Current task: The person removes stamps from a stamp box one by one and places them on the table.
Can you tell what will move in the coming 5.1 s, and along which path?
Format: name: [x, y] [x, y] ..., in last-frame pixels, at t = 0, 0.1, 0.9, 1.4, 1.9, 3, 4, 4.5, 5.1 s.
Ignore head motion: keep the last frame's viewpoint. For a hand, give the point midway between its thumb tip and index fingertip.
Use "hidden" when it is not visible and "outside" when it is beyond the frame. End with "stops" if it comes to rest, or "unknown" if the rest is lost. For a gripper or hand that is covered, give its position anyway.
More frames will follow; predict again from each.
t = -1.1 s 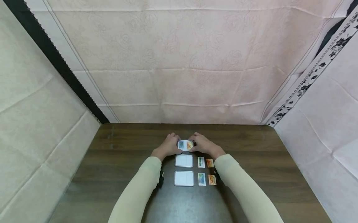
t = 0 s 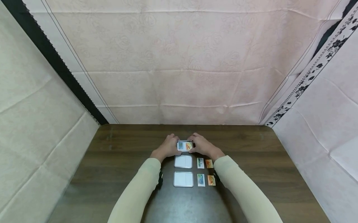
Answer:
clear plastic lid: [185, 146] [185, 145] [187, 145] [191, 145] [200, 146] [217, 146] [225, 150] stops
right hand: [187, 146] [187, 146] [190, 146] [194, 145] [202, 147] [221, 147] [227, 150] [228, 149] [227, 146]

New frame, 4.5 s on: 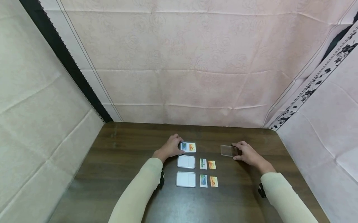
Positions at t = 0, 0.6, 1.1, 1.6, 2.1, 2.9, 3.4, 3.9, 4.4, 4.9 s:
right hand: [231, 151] [231, 148] [223, 144] [212, 142] [202, 142] [193, 145] stops

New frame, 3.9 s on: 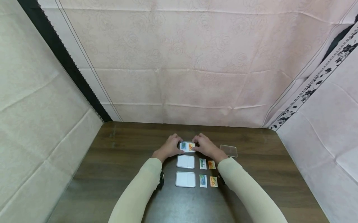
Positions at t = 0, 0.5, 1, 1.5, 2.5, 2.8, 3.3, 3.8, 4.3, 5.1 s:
orange postage stamp: [192, 147] [192, 147] [192, 147] [192, 146] [195, 144] [198, 144] [203, 145] [209, 146] [211, 148] [212, 149]
right hand: [191, 146] [191, 146] [191, 146] [192, 144] [195, 141] [198, 140] [203, 141] [209, 143] [211, 144] [212, 146]

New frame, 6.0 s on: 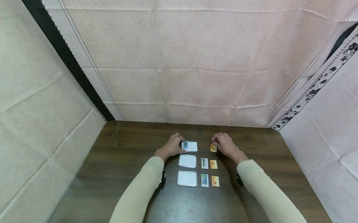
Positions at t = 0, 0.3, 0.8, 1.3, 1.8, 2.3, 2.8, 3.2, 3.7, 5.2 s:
blue postage stamp: [185, 146] [185, 146] [185, 146] [185, 146] [185, 146] [185, 146] [185, 146] [185, 145] [185, 145] [198, 142]
right hand: [211, 143] [208, 141] [199, 140] [190, 143] [187, 145] [187, 145] [187, 145] [187, 144] [186, 143] [199, 138]

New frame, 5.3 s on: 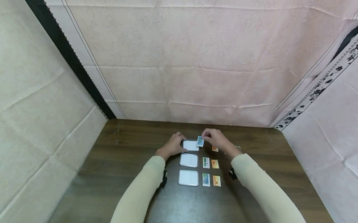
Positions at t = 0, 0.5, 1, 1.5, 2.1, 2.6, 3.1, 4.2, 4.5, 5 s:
blue postage stamp: [200, 142] [205, 144] [206, 146] stops
left hand: [186, 146] [186, 146] [186, 146] [186, 146] [186, 145] [186, 145] [186, 144] [194, 141] [201, 141] [212, 144]
right hand: [201, 138] [206, 141] [206, 142] [205, 144] [205, 143] [205, 143] [207, 142] [213, 143] [219, 144] [227, 146]

